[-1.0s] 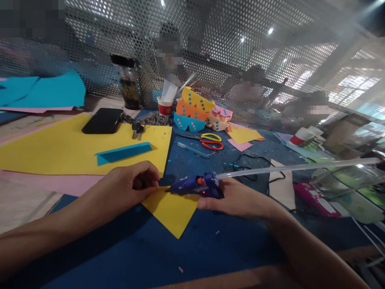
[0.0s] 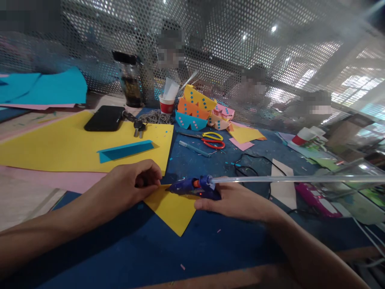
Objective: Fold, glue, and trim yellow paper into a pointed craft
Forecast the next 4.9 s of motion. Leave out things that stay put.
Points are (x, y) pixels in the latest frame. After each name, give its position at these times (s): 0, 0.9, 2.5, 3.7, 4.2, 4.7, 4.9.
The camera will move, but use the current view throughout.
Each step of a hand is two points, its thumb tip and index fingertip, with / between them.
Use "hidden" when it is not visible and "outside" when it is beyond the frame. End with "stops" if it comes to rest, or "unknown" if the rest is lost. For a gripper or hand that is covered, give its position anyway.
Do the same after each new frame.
blue hot glue gun: (196, 186) (200, 186) (213, 181) (194, 187) (234, 144) (259, 141) (255, 146)
folded yellow paper triangle with rolled edge: (174, 206) (175, 205) (175, 203) (174, 205) (175, 200) (177, 196) (178, 197)
left hand: (159, 184)/(156, 182) (158, 183)/(154, 182) (156, 183)/(153, 182) (156, 183)/(153, 182) (156, 182)/(155, 181) (159, 181)/(163, 182) (159, 183)/(165, 185)
right hand: (189, 209)/(186, 191) (195, 208)/(189, 189) (209, 202)/(208, 192) (187, 209)/(187, 199) (221, 161)/(220, 158) (249, 146)/(254, 143) (252, 151)/(258, 147)

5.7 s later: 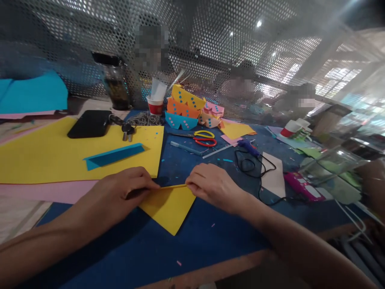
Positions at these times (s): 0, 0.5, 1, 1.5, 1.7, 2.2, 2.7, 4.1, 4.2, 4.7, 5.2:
left hand: (151, 189)/(158, 192) (148, 188)/(157, 195) (138, 188)/(158, 196) (139, 193)/(158, 197) (141, 193)/(166, 193) (140, 194)/(165, 193) (140, 195)/(168, 192) (137, 188)/(153, 197) (138, 188)/(153, 198) (145, 188)/(152, 192) (153, 187)/(155, 188)
right hand: (188, 183)/(188, 186) (189, 183)/(190, 190) (190, 186)/(192, 192) (191, 190)/(189, 195) (186, 192)/(178, 189) (185, 190)/(180, 192) (186, 191)/(177, 191) (197, 185)/(191, 190) (197, 183)/(192, 189) (196, 180)/(192, 183) (194, 179)/(193, 182)

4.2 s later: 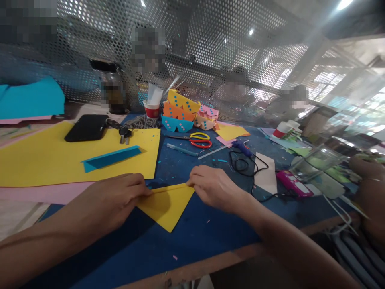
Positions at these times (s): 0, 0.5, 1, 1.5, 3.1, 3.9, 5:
folded yellow paper triangle with rolled edge: (167, 203) (168, 202) (169, 199) (171, 197) (166, 189) (162, 196) (166, 196)
left hand: (135, 188)/(150, 198) (142, 188)/(149, 193) (149, 187)/(152, 189) (149, 185)/(150, 186) (144, 178)/(148, 179) (146, 187)/(154, 188) (159, 199)/(161, 206)
right hand: (193, 183)/(188, 188) (192, 180)/(188, 183) (190, 178)/(189, 181) (193, 172)/(190, 175) (178, 201)/(178, 201) (172, 209)/(174, 206) (171, 201)/(178, 202)

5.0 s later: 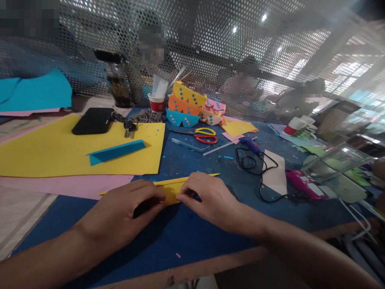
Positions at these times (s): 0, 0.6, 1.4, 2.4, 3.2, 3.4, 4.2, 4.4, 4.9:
left hand: (163, 195)/(165, 201) (163, 209)/(168, 208) (160, 210)/(169, 207) (158, 213)/(171, 208) (159, 213)/(170, 208) (160, 212)/(172, 207) (159, 215)/(167, 211) (160, 214)/(167, 212) (155, 218)/(160, 213)
right hand: (175, 197)/(182, 198) (175, 196)/(182, 198) (176, 193)/(184, 197) (177, 192)/(183, 197) (178, 191)/(184, 196) (178, 195)/(182, 194) (188, 198)/(183, 193) stops

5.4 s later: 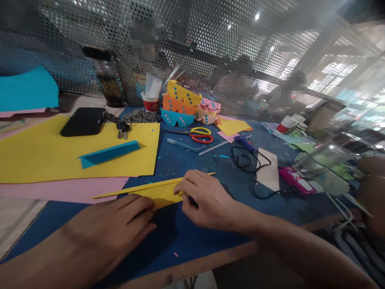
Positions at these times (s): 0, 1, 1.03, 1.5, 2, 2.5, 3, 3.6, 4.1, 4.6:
folded yellow paper triangle with rolled edge: (164, 193) (165, 191) (165, 191) (165, 187) (159, 165) (159, 187) (162, 178) (167, 162) (180, 181) (183, 199)
left hand: (147, 220)/(156, 215) (145, 184)/(149, 182) (145, 183)/(149, 181) (142, 178)/(146, 185) (155, 182)/(143, 186) (165, 217)/(166, 206) (163, 203)/(159, 205) (162, 193)/(157, 197) (128, 174)/(146, 175) (127, 182)/(139, 188)
right hand: (185, 195)/(175, 196) (186, 175)/(186, 178) (186, 176)/(186, 178) (185, 169)/(183, 170) (161, 185)/(175, 182) (161, 188)/(177, 188) (162, 188)/(181, 187) (170, 177)/(185, 179) (181, 187)/(176, 173) (185, 187)/(176, 177)

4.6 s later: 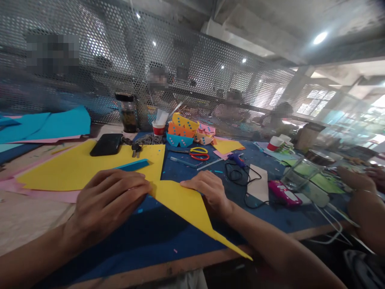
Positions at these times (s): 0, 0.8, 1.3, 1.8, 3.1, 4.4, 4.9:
folded yellow paper triangle with rolled edge: (182, 202) (187, 198) (175, 180) (173, 182) (171, 185) (161, 176) (156, 170)
scissors with red and yellow handles: (192, 153) (192, 153) (192, 153) (192, 153) (192, 153) (192, 153) (209, 150)
left hand: (142, 188)/(151, 192) (143, 188)/(152, 192) (159, 190)/(151, 196) (163, 194)/(154, 197) (174, 194)/(171, 198) (170, 189)/(161, 194) (166, 183)/(162, 184)
right hand: (185, 193)/(177, 185) (180, 192)/(180, 191) (174, 185)/(183, 186) (173, 186)/(182, 188) (169, 192)/(178, 190) (196, 158)/(197, 151) (209, 160)/(214, 160)

